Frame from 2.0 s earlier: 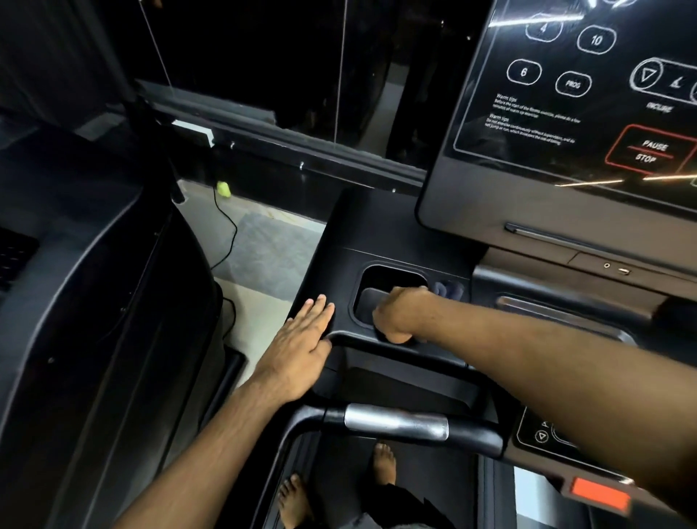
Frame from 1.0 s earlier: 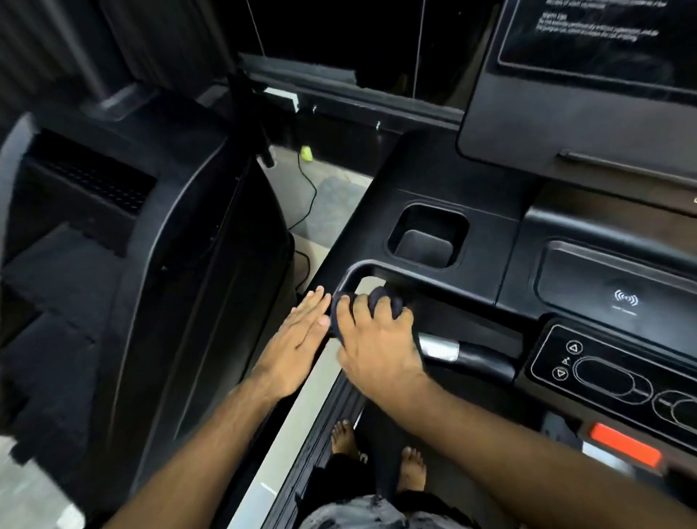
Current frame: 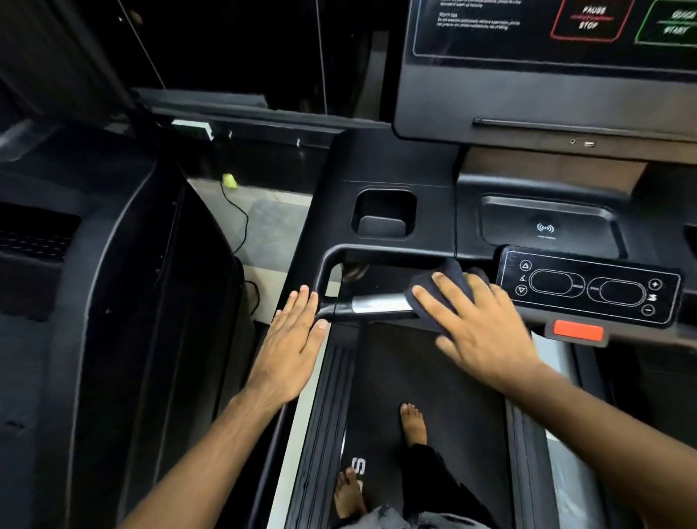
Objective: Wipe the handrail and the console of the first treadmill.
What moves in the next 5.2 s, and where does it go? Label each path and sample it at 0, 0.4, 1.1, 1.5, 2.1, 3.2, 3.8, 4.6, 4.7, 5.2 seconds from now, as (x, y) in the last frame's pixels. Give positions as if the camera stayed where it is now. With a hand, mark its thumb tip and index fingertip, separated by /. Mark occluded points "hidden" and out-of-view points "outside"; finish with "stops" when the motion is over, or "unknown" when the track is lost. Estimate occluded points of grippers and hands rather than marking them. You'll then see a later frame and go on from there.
dark blue cleaning cloth: (444, 292) (387, 308) (379, 309) (374, 302) (409, 304) (370, 328) (316, 379) (307, 376) (300, 393) (305, 386)
left hand: (320, 322)/(312, 291) (316, 319)/(311, 291) (310, 322)/(308, 293) (314, 322)/(308, 291) (320, 321)/(313, 288) (310, 325)/(309, 296) (303, 338)/(305, 311) (287, 374)/(285, 344) (287, 376)/(285, 346) (276, 403)/(277, 369)
right hand: (437, 336)/(415, 289) (417, 338)/(373, 332) (392, 346)/(348, 341) (373, 308)/(361, 299) (399, 309)/(378, 300) (373, 328)/(389, 317) (312, 399)/(315, 338) (304, 360)/(321, 339) (295, 376)/(314, 348) (298, 382)/(317, 352)

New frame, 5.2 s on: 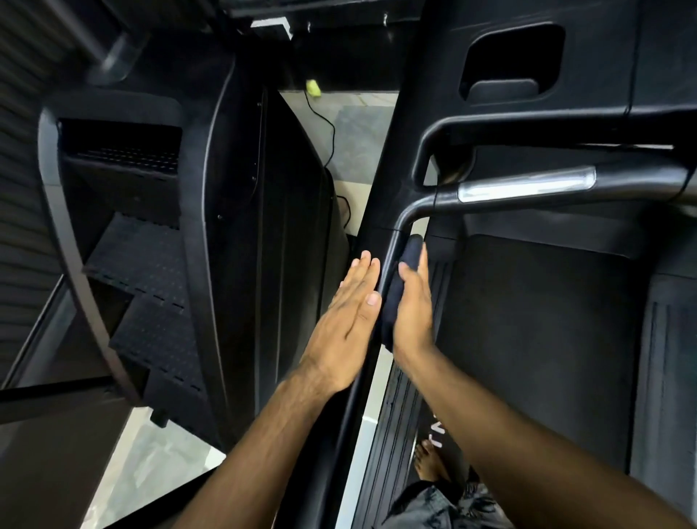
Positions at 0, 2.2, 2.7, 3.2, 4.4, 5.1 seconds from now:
dark blue cleaning cloth: (401, 284) (369, 396) (353, 463) outside (362, 451) (382, 352)
left hand: (371, 295)/(370, 264) (316, 505)/(323, 436) unknown
right hand: (393, 278)/(414, 250) (434, 430)/(443, 404) unknown

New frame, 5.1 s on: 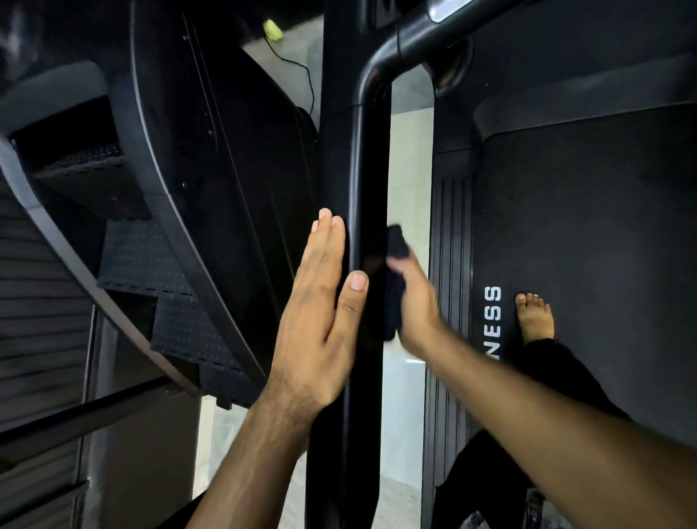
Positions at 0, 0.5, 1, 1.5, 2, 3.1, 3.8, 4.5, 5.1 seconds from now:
dark blue cleaning cloth: (393, 281) (398, 231) (398, 153) (401, 162) (210, 282) outside (315, 476) (304, 417) (310, 361)
left hand: (358, 270)/(335, 219) (358, 224)/(334, 175) (366, 152)/(340, 113) (358, 137)/(335, 101) (231, 340)/(215, 292) outside outside (306, 511)/(312, 492) (301, 477)/(304, 448)
right hand: (388, 259)/(381, 235) (384, 216)/(376, 205) (386, 112)/(382, 125) (387, 135)/(383, 105) (240, 297)/(150, 236) outside (298, 507)/(304, 501) (293, 447)/(314, 451) (298, 393)/(319, 386)

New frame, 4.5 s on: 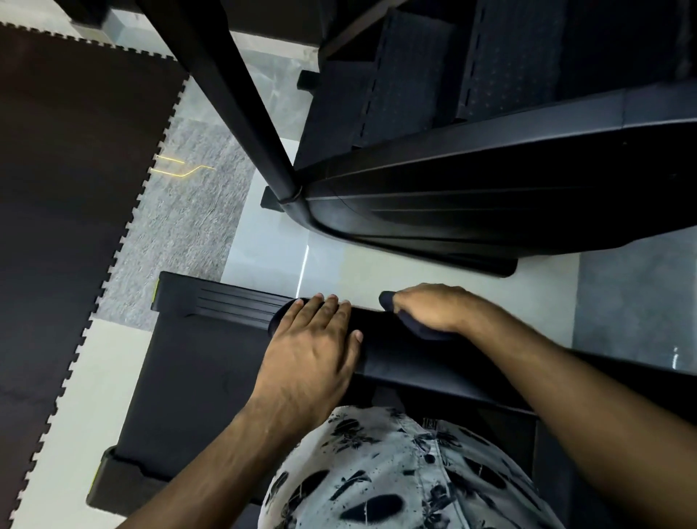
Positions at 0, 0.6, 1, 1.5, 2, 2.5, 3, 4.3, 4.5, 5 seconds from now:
dark blue cleaning cloth: (412, 319) (455, 325) (440, 330) (501, 335) (508, 343) (537, 348) (628, 355) outside outside outside
left hand: (357, 334)/(343, 310) (391, 341)/(380, 309) (419, 345)/(410, 306) (445, 353)/(438, 310) (491, 358)/(471, 317) (535, 365)/(499, 335) (590, 378)/(547, 339) outside/(683, 352) outside/(693, 353) outside
right hand: (387, 304)/(377, 317) (430, 311)/(423, 319) (437, 321)/(425, 312) (482, 308)/(484, 328) (519, 320)/(508, 332) (539, 337)/(520, 331) (609, 332)/(583, 344) outside/(678, 353) outside outside

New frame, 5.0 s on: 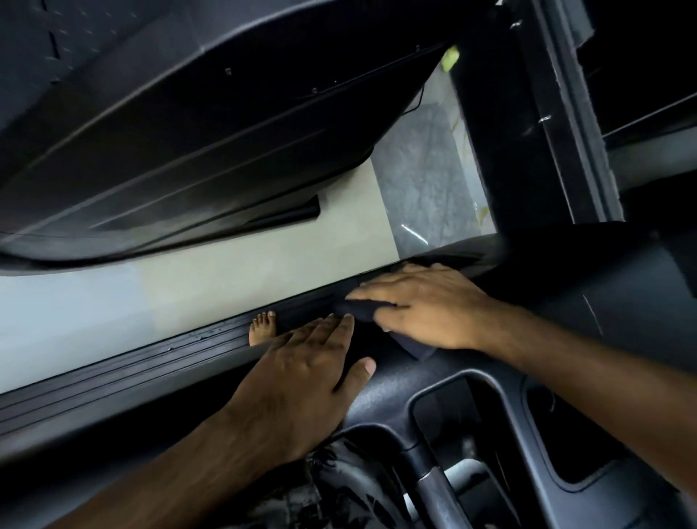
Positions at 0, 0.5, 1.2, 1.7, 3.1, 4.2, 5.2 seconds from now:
dark blue cleaning cloth: (387, 320) (450, 283) (467, 288) (519, 246) (649, 222) outside outside
left hand: (380, 358)/(358, 298) (426, 337)/(399, 285) (466, 312)/(444, 268) (510, 308)/(473, 266) (564, 264)/(561, 238) outside outside
right hand: (383, 297)/(366, 299) (431, 275)/(425, 282) (466, 268)/(444, 258) (507, 236)/(501, 230) (612, 217)/(639, 210) outside outside

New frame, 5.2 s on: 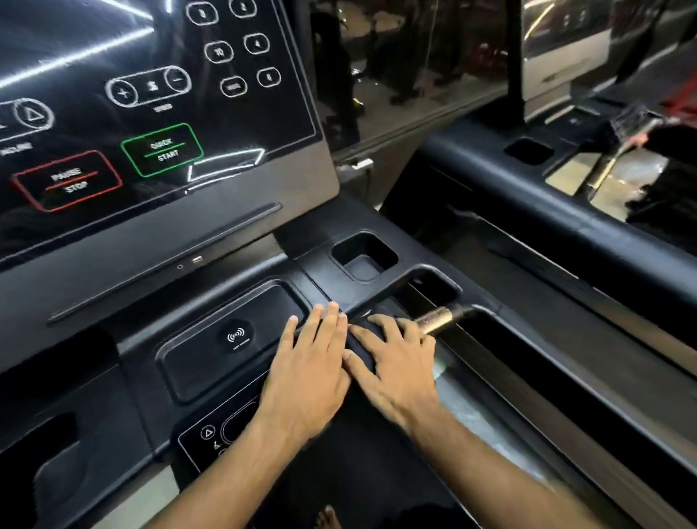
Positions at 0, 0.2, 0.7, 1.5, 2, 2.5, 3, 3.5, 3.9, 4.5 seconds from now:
dark blue cleaning cloth: (376, 329) (378, 334) (411, 314) (448, 324) (385, 357) (382, 344) (399, 339) (443, 331) (403, 344) (393, 336)
left hand: (341, 364)/(334, 321) (349, 362)/(336, 319) (353, 362)/(342, 319) (349, 363)/(343, 321) (337, 360)/(344, 317) (334, 357)/(342, 317) (341, 354)/(344, 313) (344, 356)/(348, 319) (342, 358)/(349, 315) (348, 341)/(356, 293)
right hand: (350, 349)/(353, 329) (357, 354)/(354, 336) (406, 316)/(400, 310) (440, 314)/(473, 326) (368, 344)/(419, 340) (356, 322)/(377, 336) (392, 314)/(402, 321) (428, 319)/(448, 321) (420, 333)/(400, 325) (368, 360)/(408, 323)

